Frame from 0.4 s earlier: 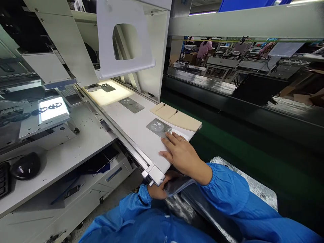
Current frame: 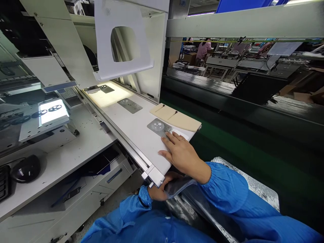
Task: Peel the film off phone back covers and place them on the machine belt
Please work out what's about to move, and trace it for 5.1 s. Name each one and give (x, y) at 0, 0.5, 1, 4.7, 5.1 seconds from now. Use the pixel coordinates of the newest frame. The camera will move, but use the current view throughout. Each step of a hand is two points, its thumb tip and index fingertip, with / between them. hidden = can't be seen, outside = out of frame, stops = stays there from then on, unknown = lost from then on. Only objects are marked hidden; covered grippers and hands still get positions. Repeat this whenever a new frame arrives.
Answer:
silver patterned phone back cover: (164, 130) (162, 128) (148, 118) stops
silver patterned phone back cover: (180, 186) (180, 186) (176, 183) (211, 209) (216, 216)
left hand: (179, 196)/(183, 176) (179, 195)/(183, 178) (178, 194)/(183, 180) (191, 204)/(205, 193) (201, 214)/(215, 207)
right hand: (160, 151)/(162, 137) (160, 149)/(162, 136) (172, 174)/(167, 163) unknown

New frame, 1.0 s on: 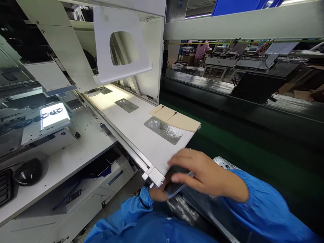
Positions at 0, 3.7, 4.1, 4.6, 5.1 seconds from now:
silver patterned phone back cover: (176, 184) (212, 208) (216, 215) (245, 178) (242, 181)
left hand: (179, 195)/(183, 180) (191, 204)/(206, 193) (201, 214)/(216, 206) (183, 181)/(185, 175) (189, 193)/(188, 182)

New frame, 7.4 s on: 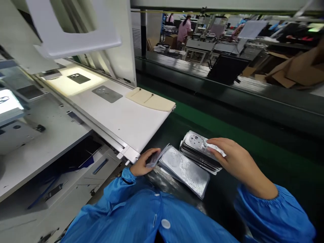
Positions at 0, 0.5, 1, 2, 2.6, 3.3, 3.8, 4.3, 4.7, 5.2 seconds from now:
silver patterned phone back cover: (204, 145) (205, 147) (212, 148) (137, 113) (135, 111) (135, 108) (134, 107) (132, 106) stops
silver patterned phone back cover: (158, 157) (157, 155) (157, 155) (152, 157) (152, 158) (152, 158) (152, 158) (151, 158) (151, 156) hidden
right hand: (208, 146)/(204, 143) (213, 160)/(209, 151) (227, 156)/(222, 150) (144, 122)/(138, 118) (129, 136)/(134, 119) (129, 131)/(135, 116) (127, 131)/(134, 116) (127, 130)/(134, 113) stops

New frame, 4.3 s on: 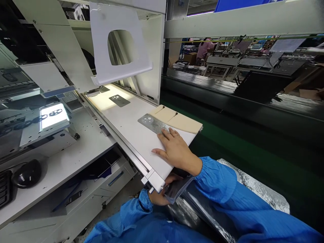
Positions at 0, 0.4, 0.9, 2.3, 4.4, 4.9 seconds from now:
silver patterned phone back cover: (156, 126) (155, 126) (155, 125) (130, 109) stops
silver patterned phone back cover: (177, 190) (177, 188) hidden (180, 183) (165, 166) (168, 171)
clear plastic film sleeve: (178, 190) (178, 188) hidden (182, 183) hidden hidden
right hand: (151, 151)/(158, 133) (150, 151)/(157, 134) (149, 150)/(156, 134) (200, 180)/(189, 180) unknown

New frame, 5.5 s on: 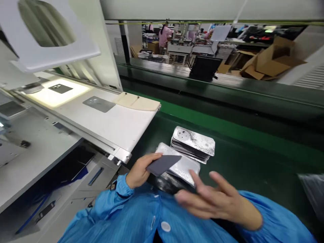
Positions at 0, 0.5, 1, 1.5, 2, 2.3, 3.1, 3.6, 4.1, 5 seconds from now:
silver patterned phone back cover: (164, 164) (162, 158) (191, 137) (190, 136) (178, 120) (113, 112) (115, 110) (112, 108) (101, 107) (101, 107)
blue-grey phone back cover: (182, 165) (182, 165) (182, 165) (182, 165) (182, 165) (182, 165) (182, 165) (182, 165) (172, 159) (175, 160)
clear plastic film sleeve: (182, 165) (182, 165) (182, 165) (182, 165) (182, 165) (182, 165) (182, 165) (182, 165) (172, 159) (175, 160)
left hand: (155, 164)/(163, 156) (151, 163)/(155, 150) (144, 151)/(146, 147) (147, 150)/(148, 148) (147, 150)/(149, 148) (147, 151)/(148, 148) (146, 150)/(148, 148) (146, 150)/(149, 148) (156, 166)/(154, 154) (162, 169)/(161, 162)
right hand: (199, 179)/(182, 195) (179, 156)/(175, 151) (193, 147)/(197, 140) (197, 149)/(195, 142) (197, 132)/(193, 124) (138, 122)/(130, 117) (118, 129)/(122, 120) (120, 129)/(122, 119) (170, 169)/(171, 159) (178, 171)/(178, 152)

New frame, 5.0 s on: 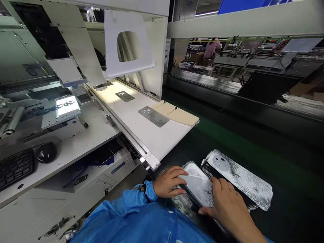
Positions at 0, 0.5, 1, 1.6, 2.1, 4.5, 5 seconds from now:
blue-grey phone back cover: (204, 190) (204, 197) (173, 173) (174, 170) (175, 165) (160, 160) (160, 160)
clear plastic film sleeve: (204, 190) (205, 197) (174, 173) (175, 170) (176, 164) hidden hidden
left hand: (187, 195)/(186, 185) (178, 202)/(178, 177) (178, 179)/(183, 171) (173, 180)/(181, 164) (173, 176)/(178, 164) (174, 176)/(175, 162) (174, 174)/(176, 172)
right hand: (205, 205)/(210, 182) (224, 193)/(210, 184) (187, 178)/(179, 166) (183, 163)/(180, 166) (189, 156)/(182, 157) unknown

